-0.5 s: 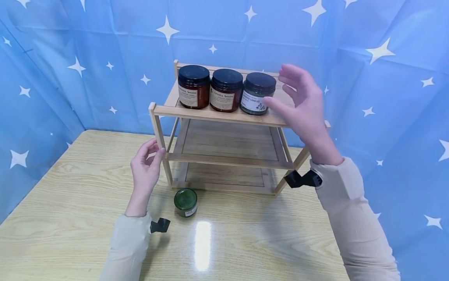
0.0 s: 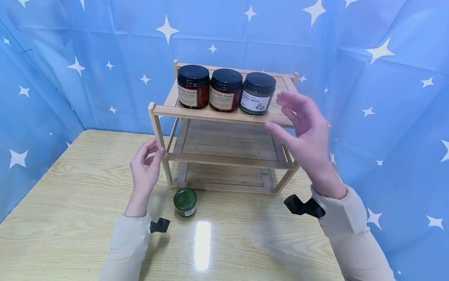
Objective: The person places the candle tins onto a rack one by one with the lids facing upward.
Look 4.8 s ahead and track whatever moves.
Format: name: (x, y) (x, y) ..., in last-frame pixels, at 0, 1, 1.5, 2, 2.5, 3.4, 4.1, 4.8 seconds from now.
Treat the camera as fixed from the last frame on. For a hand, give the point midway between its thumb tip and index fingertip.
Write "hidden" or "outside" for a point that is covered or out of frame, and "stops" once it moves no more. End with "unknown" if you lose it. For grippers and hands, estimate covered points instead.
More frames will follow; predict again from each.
green candle jar with white label: (186, 202) (186, 202) (186, 202) (186, 202) (186, 202) (186, 201) (196, 195) (218, 189)
right hand: (280, 111) (240, 174) (226, 188) (210, 199) (198, 203) (190, 203) (200, 199) (221, 192)

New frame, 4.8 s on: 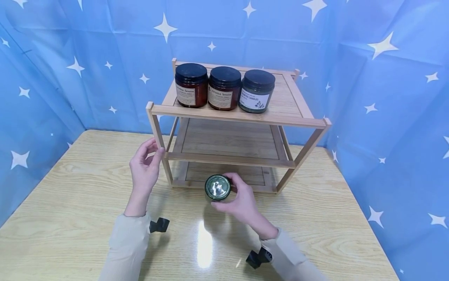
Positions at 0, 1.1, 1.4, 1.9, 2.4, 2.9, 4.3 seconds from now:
green candle jar with white label: (217, 189) (259, 176) (273, 168) (300, 147) (318, 112) (313, 96) (294, 94)
right hand: (221, 191) (263, 176) (278, 166) (301, 144) (323, 110) (316, 90) (296, 84)

